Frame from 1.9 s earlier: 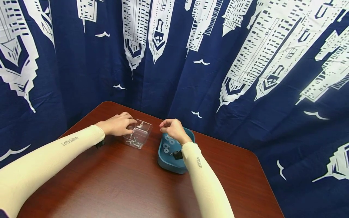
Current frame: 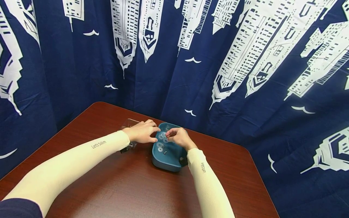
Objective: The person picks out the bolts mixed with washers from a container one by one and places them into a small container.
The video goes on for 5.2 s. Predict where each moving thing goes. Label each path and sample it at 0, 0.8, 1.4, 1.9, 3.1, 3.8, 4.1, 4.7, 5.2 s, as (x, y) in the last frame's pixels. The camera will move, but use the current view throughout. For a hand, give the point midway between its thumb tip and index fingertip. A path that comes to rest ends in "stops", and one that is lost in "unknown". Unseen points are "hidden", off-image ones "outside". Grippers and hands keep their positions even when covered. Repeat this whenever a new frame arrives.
right hand: (170, 138) (168, 143) (166, 145) (166, 145) (167, 144) stops

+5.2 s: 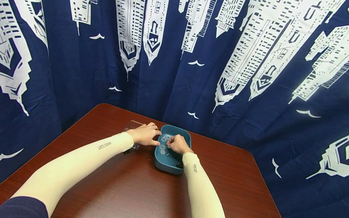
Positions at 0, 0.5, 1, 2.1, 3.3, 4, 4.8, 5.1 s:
small silver bolt: (168, 145) (168, 143) (169, 137) (161, 128) (149, 127) (144, 126) (139, 127) (137, 128)
left hand: (164, 140) (165, 140) (163, 137) (149, 129) (134, 126) (129, 127) stops
right hand: (171, 146) (172, 142) (174, 137) (166, 129) (154, 128) (148, 128) (145, 128) (144, 129)

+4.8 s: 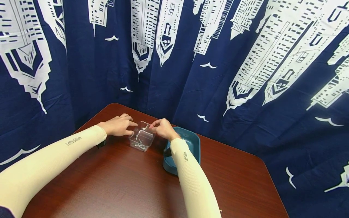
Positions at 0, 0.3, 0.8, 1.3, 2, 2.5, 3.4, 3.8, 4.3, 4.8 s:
left hand: (139, 129) (139, 129) (139, 129) (141, 129) (151, 131) (158, 132) (172, 138) (173, 141) stops
right hand: (154, 130) (154, 130) (157, 130) (162, 131) (170, 135) (175, 137) (180, 145) (179, 150) (179, 155) (179, 157)

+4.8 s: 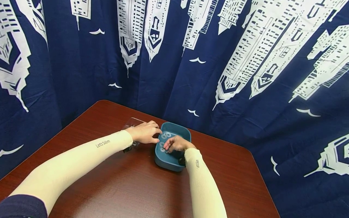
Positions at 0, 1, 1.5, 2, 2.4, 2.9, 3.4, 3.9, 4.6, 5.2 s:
small silver bolt: (167, 152) (165, 150) (164, 150) (163, 150) (163, 150) (162, 149) (163, 148) (164, 147) (167, 142) (163, 134)
left hand: (164, 137) (164, 138) (164, 138) (164, 138) (164, 138) (164, 138) (164, 138) (164, 138) (164, 137) (158, 129)
right hand: (170, 151) (169, 151) (168, 151) (168, 151) (168, 150) (167, 150) (168, 150) (169, 148) (172, 143) (169, 135)

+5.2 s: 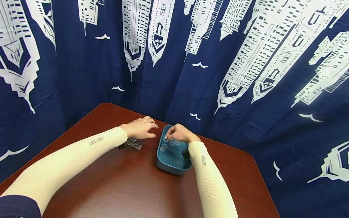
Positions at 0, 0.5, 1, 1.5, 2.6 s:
small silver bolt: (165, 137) (159, 133) (152, 131) (147, 131) (143, 130)
left hand: (160, 132) (152, 128) (144, 126) (137, 126) (132, 128)
right hand: (171, 138) (165, 134) (158, 133) (153, 132) (149, 131)

